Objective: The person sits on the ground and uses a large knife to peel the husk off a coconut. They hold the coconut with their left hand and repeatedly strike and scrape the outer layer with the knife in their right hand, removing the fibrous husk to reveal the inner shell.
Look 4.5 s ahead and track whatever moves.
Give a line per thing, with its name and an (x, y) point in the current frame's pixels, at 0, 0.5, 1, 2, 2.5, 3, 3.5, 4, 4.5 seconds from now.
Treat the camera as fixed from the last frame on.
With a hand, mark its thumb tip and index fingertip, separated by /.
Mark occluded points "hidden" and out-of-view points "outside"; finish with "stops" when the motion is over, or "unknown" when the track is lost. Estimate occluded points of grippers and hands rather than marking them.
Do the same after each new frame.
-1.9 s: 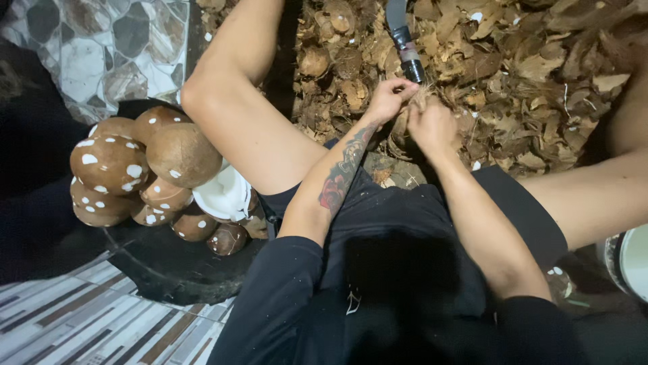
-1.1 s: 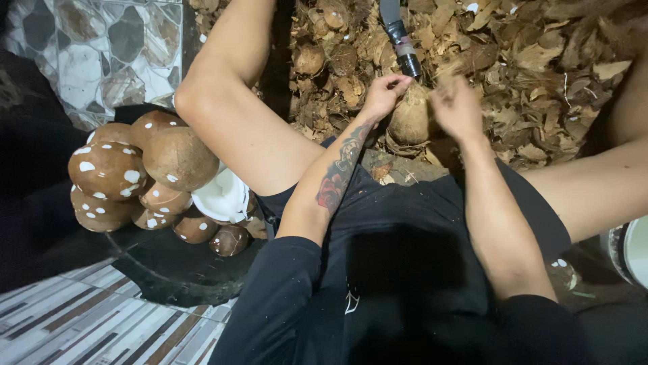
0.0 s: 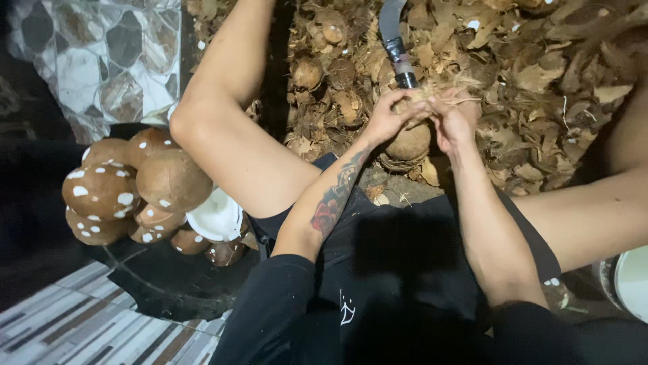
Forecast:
left hand: (431, 111)/(421, 96) (420, 99)/(407, 86) (418, 100)/(409, 88) (406, 90)/(417, 94) (385, 92)/(394, 94) (391, 89)/(396, 84) (408, 98)/(407, 86) (413, 102)/(415, 93) (409, 102)/(409, 95)
right hand: (427, 97)/(442, 94) (505, 60)/(514, 56) (514, 83)/(512, 55) (495, 45)/(495, 43) (522, 63)/(549, 42) (396, 105)/(397, 99) (403, 96)/(402, 98) (435, 99)/(431, 100) (404, 98)/(408, 98)

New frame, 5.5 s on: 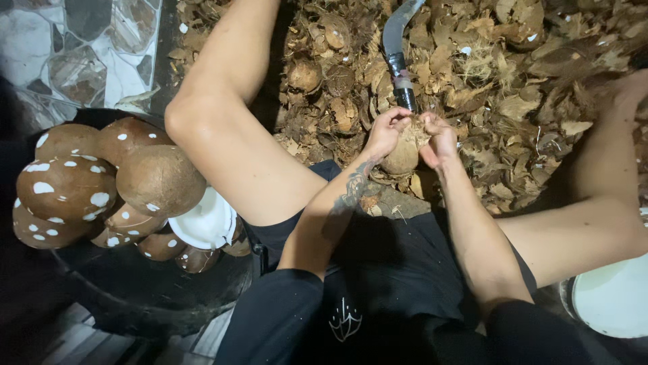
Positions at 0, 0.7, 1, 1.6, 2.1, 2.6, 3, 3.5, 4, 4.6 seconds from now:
left hand: (416, 121)/(419, 110) (429, 132)/(432, 125) (403, 109)/(407, 99) (378, 114)/(383, 107) (399, 106)/(399, 101) (418, 116)/(417, 107) (416, 119)/(418, 108) (413, 117)/(417, 110) (412, 113)/(412, 112) (383, 106)/(384, 105)
right hand: (425, 113)/(421, 114) (446, 112)/(439, 122) (472, 112)/(456, 126) (594, 65)/(585, 74) (494, 86)/(504, 79) (410, 121)/(413, 118) (411, 118)/(411, 120) (419, 114)/(418, 115) (477, 116)/(472, 117) (581, 62)/(578, 64)

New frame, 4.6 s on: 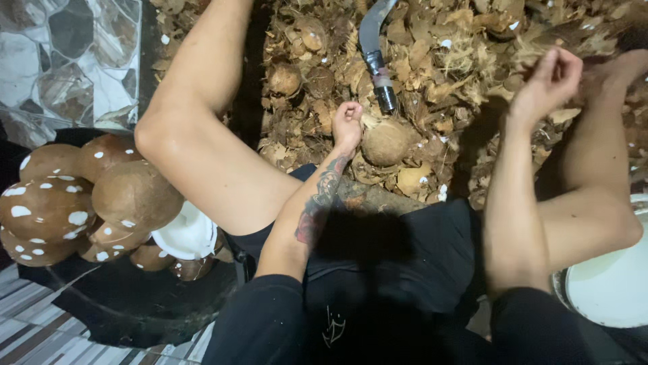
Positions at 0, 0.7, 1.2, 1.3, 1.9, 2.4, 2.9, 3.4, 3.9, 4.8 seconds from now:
brown coconut: (385, 142) (387, 145) (394, 133) (396, 128) (398, 126) (404, 127) (407, 122) (401, 122) (396, 134) (395, 132)
left hand: (364, 102)/(365, 102) (392, 122)/(397, 85) (406, 165)/(399, 110) (410, 161)/(400, 109) (403, 158)/(405, 108) (403, 162)/(411, 107) (414, 153)/(413, 100) (418, 154)/(410, 99) (389, 122)/(394, 102) (404, 102)/(412, 94)
right hand: (559, 45)/(557, 47) (389, 131)/(389, 114) (410, 106)/(415, 111) (415, 99)/(419, 105) (415, 121)/(427, 105) (421, 102)/(426, 104) (443, 93)/(444, 95) (489, 84)/(483, 84) (495, 74)/(505, 67) (390, 128)/(401, 108)

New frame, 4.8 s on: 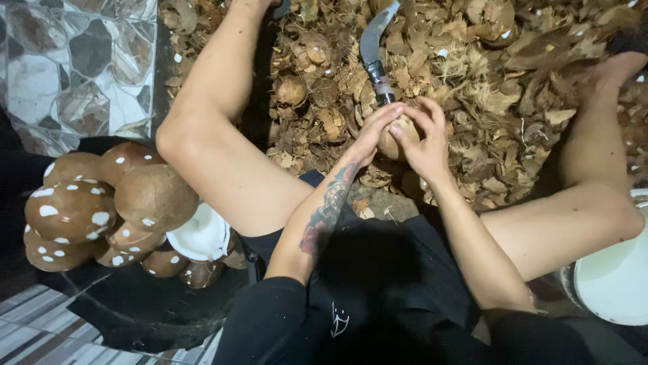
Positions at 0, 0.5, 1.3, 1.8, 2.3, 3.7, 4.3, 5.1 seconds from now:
brown coconut: (398, 137) (389, 116) (374, 110) (358, 115) (366, 119) stops
curved knife with black taped handle: (374, 67) (374, 67) (371, 53) (428, 108) (470, 158) (429, 164) (455, 176) (395, 154)
left hand: (405, 108)/(412, 101) (367, 95)/(386, 97) (347, 86)/(368, 86) (344, 90)/(362, 91) (352, 95)/(372, 97) (352, 99)/(367, 96) (349, 98)/(365, 95) (348, 103)/(366, 100)
right hand: (393, 133)/(402, 114) (458, 105)/(457, 115) (385, 94)/(386, 94) (406, 131)/(414, 122) (419, 177)/(430, 177) (404, 212)/(410, 212) (414, 225)/(417, 215) (386, 194)/(387, 194)

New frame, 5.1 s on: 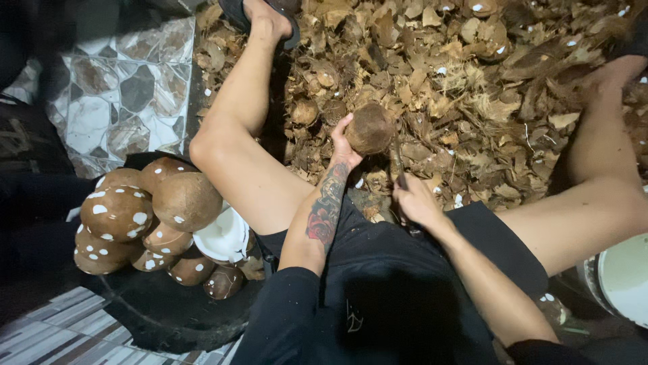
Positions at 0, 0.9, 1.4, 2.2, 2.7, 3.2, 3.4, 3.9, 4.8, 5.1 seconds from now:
curved knife with black taped handle: (396, 157) (431, 154) (413, 155) (442, 163) (431, 169) (415, 153) (427, 156) (438, 155) (401, 167) (430, 164)
right hand: (392, 200)/(394, 200) (408, 205)/(408, 201) (402, 202)/(403, 201) (403, 201)/(409, 174) (406, 217)/(398, 208) (404, 195)/(398, 192) (404, 192)/(397, 191) (407, 202)/(402, 196) (393, 192)/(395, 205) (402, 202)/(394, 191)

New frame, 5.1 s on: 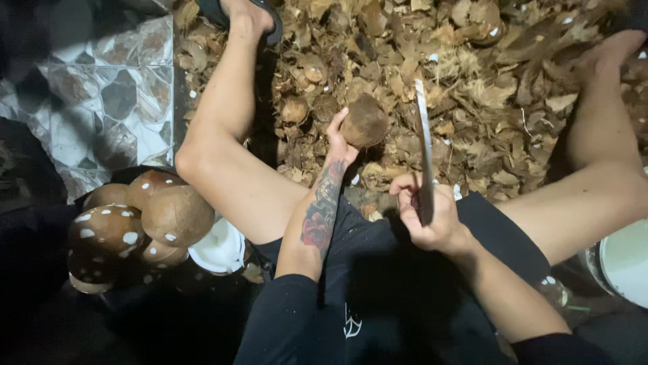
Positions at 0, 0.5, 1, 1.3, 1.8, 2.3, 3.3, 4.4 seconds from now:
curved knife with black taped handle: (426, 162) (402, 154) (393, 157) (421, 151) (424, 125) (400, 145) (424, 135) (439, 140)
right hand: (399, 203)/(390, 192) (397, 199)/(387, 199) (392, 190)/(386, 193) (400, 195)/(389, 190) (416, 171)/(405, 168) (397, 185)/(392, 194) (407, 187)/(398, 180) (412, 190)/(402, 187)

